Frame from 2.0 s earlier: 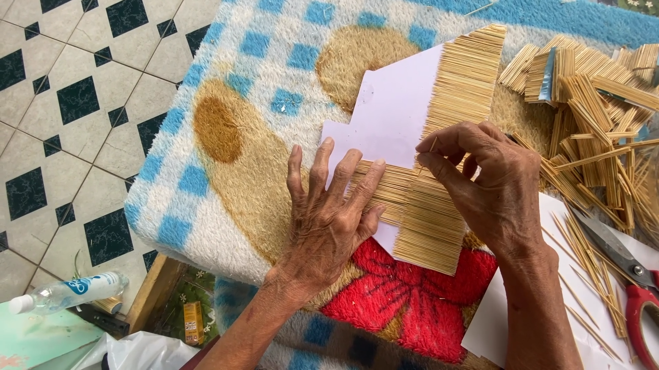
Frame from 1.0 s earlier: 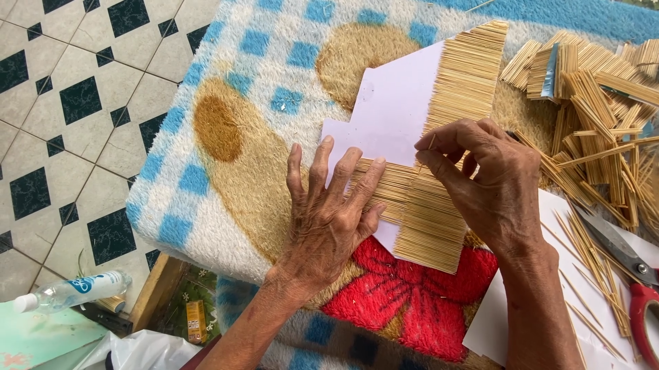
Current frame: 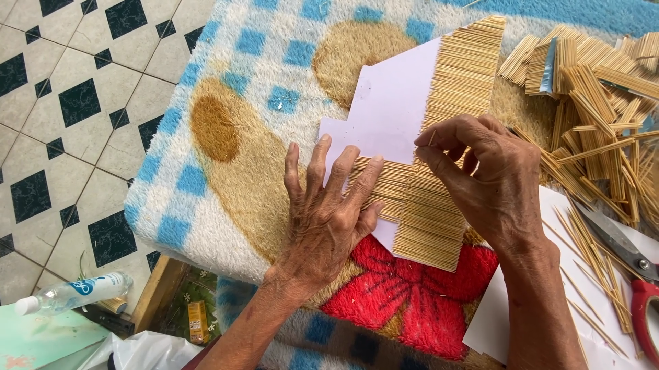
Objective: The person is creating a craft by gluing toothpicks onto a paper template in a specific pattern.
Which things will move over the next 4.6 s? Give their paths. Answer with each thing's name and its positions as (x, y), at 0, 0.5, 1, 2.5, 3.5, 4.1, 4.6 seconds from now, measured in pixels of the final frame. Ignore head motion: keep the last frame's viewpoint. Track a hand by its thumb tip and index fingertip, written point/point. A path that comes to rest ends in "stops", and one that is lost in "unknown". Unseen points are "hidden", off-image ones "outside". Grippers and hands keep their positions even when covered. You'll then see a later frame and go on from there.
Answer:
thin wooden toothpick: (432, 137) (432, 136) (432, 136) (408, 150) (376, 157) (389, 161) (387, 162)
right hand: (422, 155)/(427, 147) (422, 155)/(427, 147) (422, 153)/(427, 148) (418, 148)/(431, 138) (395, 162)/(395, 157) (431, 145)/(419, 145) (408, 163)/(393, 165)

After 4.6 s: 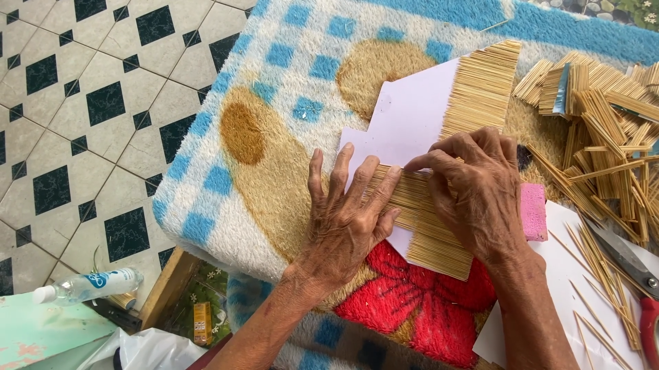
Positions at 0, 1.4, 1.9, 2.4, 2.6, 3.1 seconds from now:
right hand: (425, 172)/(411, 173) (452, 168)/(442, 176) (445, 175)/(434, 178) (442, 169)/(428, 171) (425, 176)/(413, 173) (426, 176)/(412, 174)

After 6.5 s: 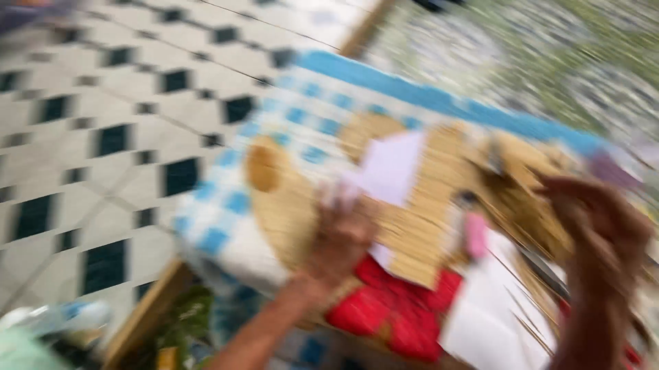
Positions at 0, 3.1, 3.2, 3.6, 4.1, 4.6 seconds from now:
thin wooden toothpick: hidden hidden hidden (404, 193) (387, 195) (387, 197)
left hand: (367, 226)/(375, 203) (354, 213)/(352, 201) (354, 211)/(352, 197) (390, 224)/(383, 198) stops
right hand: (557, 204)/(558, 182) (427, 205)/(416, 213) unknown

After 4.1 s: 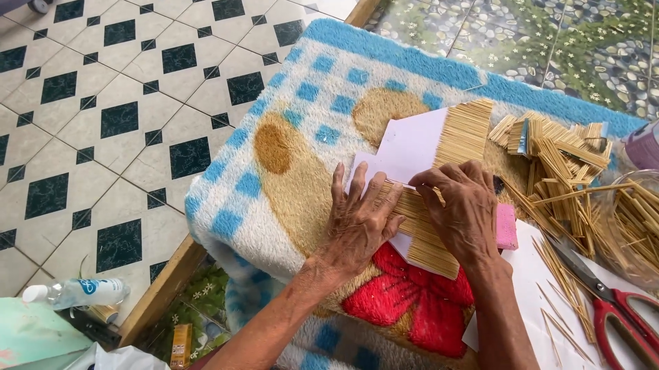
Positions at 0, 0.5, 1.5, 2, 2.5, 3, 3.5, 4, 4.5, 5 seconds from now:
left hand: (405, 214)/(397, 187) (405, 213)/(397, 186) (405, 213)/(398, 186) (396, 214)/(397, 189) (397, 223)/(399, 196) (397, 225)/(400, 200) (392, 217)/(403, 187) (395, 218)/(400, 189) (389, 213)/(399, 186) (393, 210)/(403, 181)
right hand: (420, 188)/(416, 185) (420, 189)/(412, 188) (432, 193)/(421, 185) (405, 225)/(417, 189) (402, 229)/(410, 198) (403, 231)/(411, 202) (406, 226)/(411, 193) (405, 227)/(410, 190) (517, 235)/(522, 223) (565, 294)/(568, 292)

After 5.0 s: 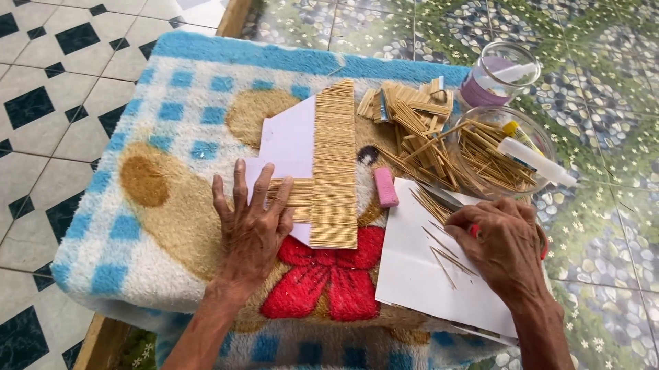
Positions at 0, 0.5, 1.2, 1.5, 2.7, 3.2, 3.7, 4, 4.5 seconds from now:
thin wooden toothpick: hidden hidden (423, 191) (424, 193) (291, 176) (297, 183) stops
right hand: (449, 234)/(450, 231) (461, 229)/(463, 225) (428, 210)/(435, 210) (433, 211)/(433, 209) (312, 176)/(310, 173) (317, 172)/(314, 172) (311, 179)/(307, 177) (317, 184)/(306, 184) (324, 185)/(310, 185)

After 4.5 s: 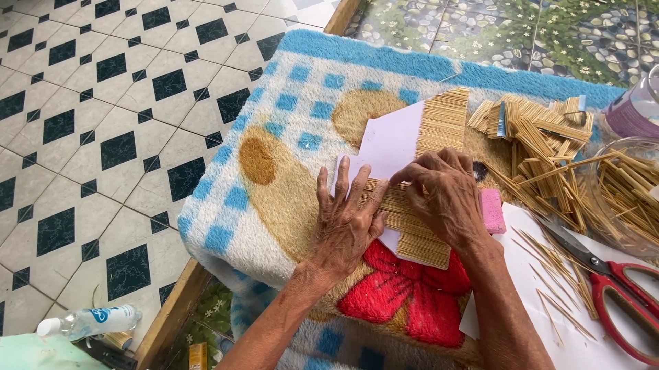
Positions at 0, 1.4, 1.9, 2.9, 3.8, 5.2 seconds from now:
right hand: (415, 186)/(401, 184) (423, 185)/(409, 183) (424, 187)/(411, 183) (428, 181)/(413, 181) (408, 188)/(374, 177) (427, 180)/(410, 183)

